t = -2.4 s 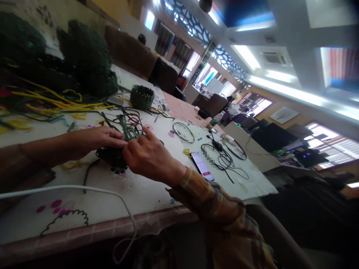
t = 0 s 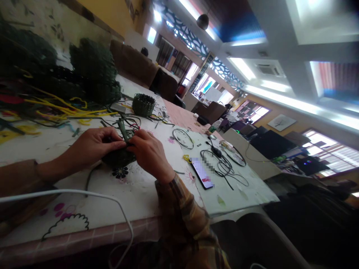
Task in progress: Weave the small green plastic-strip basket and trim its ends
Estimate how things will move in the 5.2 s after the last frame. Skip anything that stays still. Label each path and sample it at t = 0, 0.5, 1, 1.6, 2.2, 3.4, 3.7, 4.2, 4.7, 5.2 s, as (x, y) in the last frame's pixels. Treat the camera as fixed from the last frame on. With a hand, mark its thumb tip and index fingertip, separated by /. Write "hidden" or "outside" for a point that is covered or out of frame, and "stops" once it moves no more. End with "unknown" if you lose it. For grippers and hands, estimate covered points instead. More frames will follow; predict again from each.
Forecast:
green woven basket with loose strip ends: (119, 153) (123, 152) (124, 153) (125, 153) (125, 153) (124, 143) (134, 138) (134, 140) (133, 142) (125, 144)
left hand: (126, 143)/(119, 145) (121, 152)/(123, 147) (121, 152)/(122, 153) (119, 153)/(125, 146) (120, 152)/(125, 149) (122, 149)/(116, 139) (117, 146)/(122, 135) (123, 144)/(120, 149) (123, 147)/(123, 147) (120, 144)/(117, 145)
right hand: (127, 145)/(128, 146) (129, 145)/(129, 147) (128, 145)/(127, 147) (130, 143)/(127, 143) (127, 146)/(128, 144) (127, 141)/(139, 128) (137, 137)/(148, 123) (138, 136)/(146, 120) (137, 136)/(143, 120) (153, 146)/(153, 140)

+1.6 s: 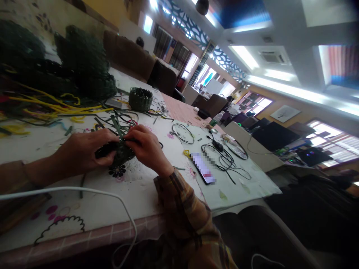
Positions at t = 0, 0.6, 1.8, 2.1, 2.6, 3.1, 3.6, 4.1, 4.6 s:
green woven basket with loose strip ends: (121, 151) (120, 152) (119, 140) (129, 135) (129, 137) (128, 139) (119, 141) (115, 135) (109, 128)
black-handled scissors: (160, 145) (160, 145) (160, 145) (160, 145) (160, 145) (160, 145) (160, 145) (143, 141) (148, 132)
left hand: (114, 151)/(119, 144) (114, 150)/(119, 147) (116, 147)/(110, 136) (110, 144)/(115, 132) (116, 141)/(115, 147) (116, 145)/(117, 145) (114, 142)/(112, 143) (111, 139)/(109, 140) (105, 131)/(102, 132)
right hand: (125, 140)/(122, 141) (122, 144)/(123, 141) (120, 139)/(135, 124) (131, 134)/(144, 118) (132, 133)/(141, 115) (131, 133)/(138, 115) (152, 142)/(151, 136) (150, 148)/(147, 138) (146, 141)/(145, 134)

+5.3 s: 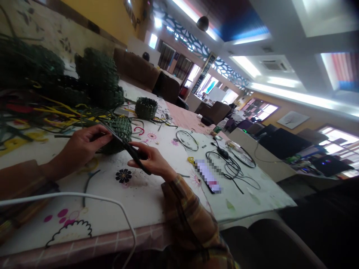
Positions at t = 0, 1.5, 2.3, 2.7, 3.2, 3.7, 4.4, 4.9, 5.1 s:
green woven basket with loose strip ends: (117, 134) (116, 131) (119, 132) (120, 132) (107, 126) (116, 135) (128, 148) stops
black-handled scissors: (128, 149) hidden (119, 151) (122, 150) (147, 144) (159, 148) stops
short green strip offcut: (87, 184) (87, 184) (87, 184) (87, 184) (87, 184) (99, 174) stops
curled yellow strip scrap: (90, 166) (90, 166) (90, 166) (90, 166) (90, 166) (127, 142) hidden hidden hidden
left hand: (114, 136)/(113, 137) (111, 133)/(109, 132) (116, 134)/(112, 134) (117, 135)/(112, 134) (99, 119)/(91, 117) unknown

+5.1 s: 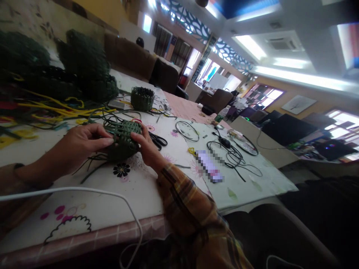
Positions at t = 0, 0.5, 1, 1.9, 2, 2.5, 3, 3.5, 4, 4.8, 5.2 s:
left hand: (114, 141)/(109, 141) (116, 142)/(108, 141) (118, 144)/(107, 144) (120, 145)/(110, 143) (119, 145)/(109, 142) (119, 148)/(114, 135) (121, 149)/(117, 141) (117, 143)/(121, 128) (119, 146)/(118, 137) (120, 143)/(122, 133) (124, 143)/(122, 136)
right hand: (130, 132)/(134, 121) (127, 133)/(133, 121) (126, 134)/(133, 121) (125, 135)/(131, 121) (125, 135)/(131, 121) (123, 137)/(130, 122) (121, 137)/(129, 121) (124, 136)/(131, 122) stops

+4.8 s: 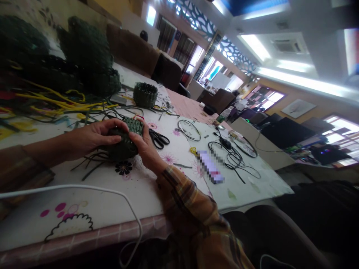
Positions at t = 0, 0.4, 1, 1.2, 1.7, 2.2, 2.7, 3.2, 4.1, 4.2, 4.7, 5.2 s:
left hand: (124, 140)/(125, 131) (128, 141)/(126, 133) (122, 140)/(122, 130) (122, 141)/(120, 129) (121, 138)/(117, 130) (124, 137)/(119, 134) (121, 141)/(119, 139) (120, 142)/(119, 141) (121, 143)/(113, 141) (121, 143)/(113, 141) (122, 144)/(113, 142) (124, 145)/(132, 131)

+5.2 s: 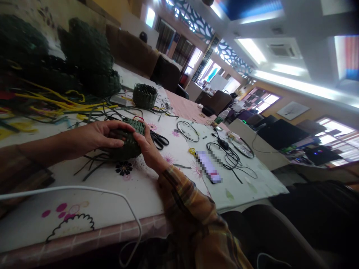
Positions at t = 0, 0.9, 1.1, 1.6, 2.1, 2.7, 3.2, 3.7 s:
left hand: (126, 146)/(133, 131) (130, 143)/(138, 129) (128, 144)/(138, 128) (125, 139)/(130, 128) (119, 143)/(114, 150) (124, 147)/(117, 157) (127, 148)/(123, 153) (129, 151)/(125, 156)

